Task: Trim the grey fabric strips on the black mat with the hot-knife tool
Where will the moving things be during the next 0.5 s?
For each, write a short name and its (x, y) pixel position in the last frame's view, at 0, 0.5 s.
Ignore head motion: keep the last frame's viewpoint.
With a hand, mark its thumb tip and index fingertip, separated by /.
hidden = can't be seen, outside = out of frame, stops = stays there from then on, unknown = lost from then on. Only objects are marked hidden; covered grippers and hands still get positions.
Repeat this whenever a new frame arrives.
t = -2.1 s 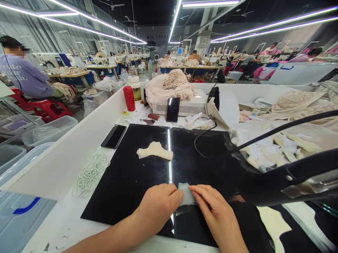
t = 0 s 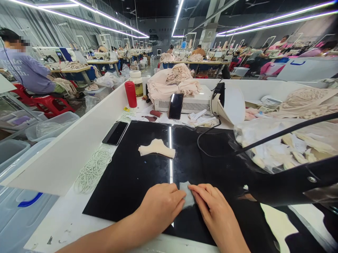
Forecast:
left hand: (181, 199)/(182, 201) (194, 211)/(192, 197)

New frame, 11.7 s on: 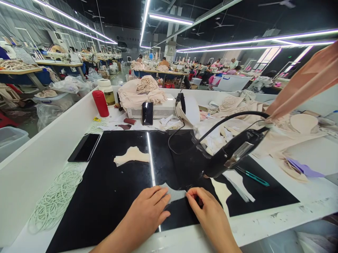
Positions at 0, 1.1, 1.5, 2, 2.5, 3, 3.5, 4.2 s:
black hot-knife tool: (234, 153) (234, 153) (234, 153) (234, 153) (216, 154) (198, 155) (189, 154) (190, 155)
left hand: (171, 213)/(172, 197) (172, 214)/(171, 197) (174, 215)/(171, 199) (174, 216)/(170, 199) (177, 217)/(172, 199) stops
right hand: (189, 192)/(189, 200) (187, 200)/(184, 196) (187, 202)/(183, 196) (200, 199)/(198, 191) unknown

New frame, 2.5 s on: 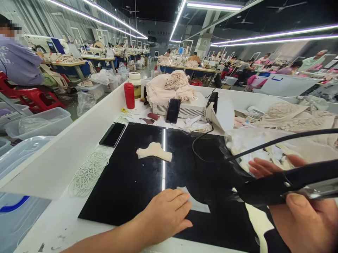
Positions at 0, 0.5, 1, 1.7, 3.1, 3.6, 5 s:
black hot-knife tool: (278, 175) (249, 170) (234, 166) (237, 167) (300, 193) (294, 192) (310, 211)
left hand: (194, 227)/(191, 206) (196, 226)/(190, 203) (195, 226)/(189, 203) (195, 225)/(189, 202) (189, 219)/(189, 200) (189, 218)/(188, 200) (177, 215)/(186, 192)

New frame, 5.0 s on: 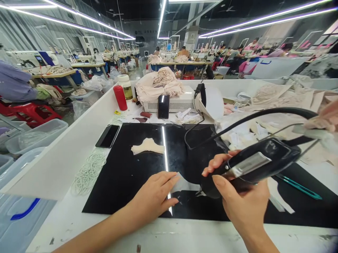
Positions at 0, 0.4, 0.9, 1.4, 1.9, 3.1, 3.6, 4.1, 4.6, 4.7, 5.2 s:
grey fabric piece: (181, 184) (172, 185) (168, 186) (162, 191) (162, 192) (174, 188) (172, 188) (173, 189) (170, 188) (169, 188) (172, 183)
black hot-knife tool: (250, 167) (217, 167) (203, 168) (198, 167) (203, 167) (217, 160) (206, 155) (206, 160) (200, 168) (198, 169) (215, 161)
left hand: (174, 201)/(179, 179) (161, 200)/(163, 192) (161, 204)/(165, 196) (160, 206)/(164, 197) (157, 203)/(161, 198) (170, 196)/(178, 178) (169, 203)/(178, 177) (169, 207)/(177, 176) (168, 207)/(177, 177) (168, 207)/(177, 177) (164, 198)/(165, 191)
right hand: (209, 171)/(229, 157) (188, 171)/(202, 156) (179, 173)/(190, 159) (174, 171)/(185, 157) (176, 171)/(185, 159) (193, 162)/(205, 151) (184, 156)/(197, 145) (183, 162)/(194, 150) (179, 171)/(187, 159) (177, 173)/(186, 159) (192, 163)/(205, 151)

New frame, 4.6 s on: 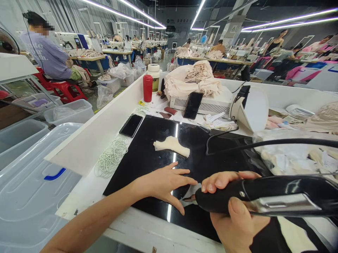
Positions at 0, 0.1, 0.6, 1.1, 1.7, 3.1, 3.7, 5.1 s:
grey fabric piece: (191, 195) (190, 195) (194, 191) (188, 184) (187, 186) (188, 187) (198, 192) (200, 192)
black hot-knife tool: (269, 197) (266, 196) (295, 193) (302, 190) (271, 179) (293, 210) (333, 207) (294, 207)
left hand: (187, 215)/(201, 186) (187, 215)/(200, 186) (182, 203)/(184, 196) (181, 176)/(186, 173) (190, 214)/(195, 183) (190, 213)/(195, 182) (190, 197)/(194, 199) (188, 214)/(199, 202)
right hand: (231, 189)/(239, 176) (229, 191)/(238, 175) (250, 184)/(267, 172) (250, 176)/(270, 169) (231, 170)/(251, 165) (244, 195)/(262, 185) (269, 187)/(295, 183) (246, 192)/(267, 184)

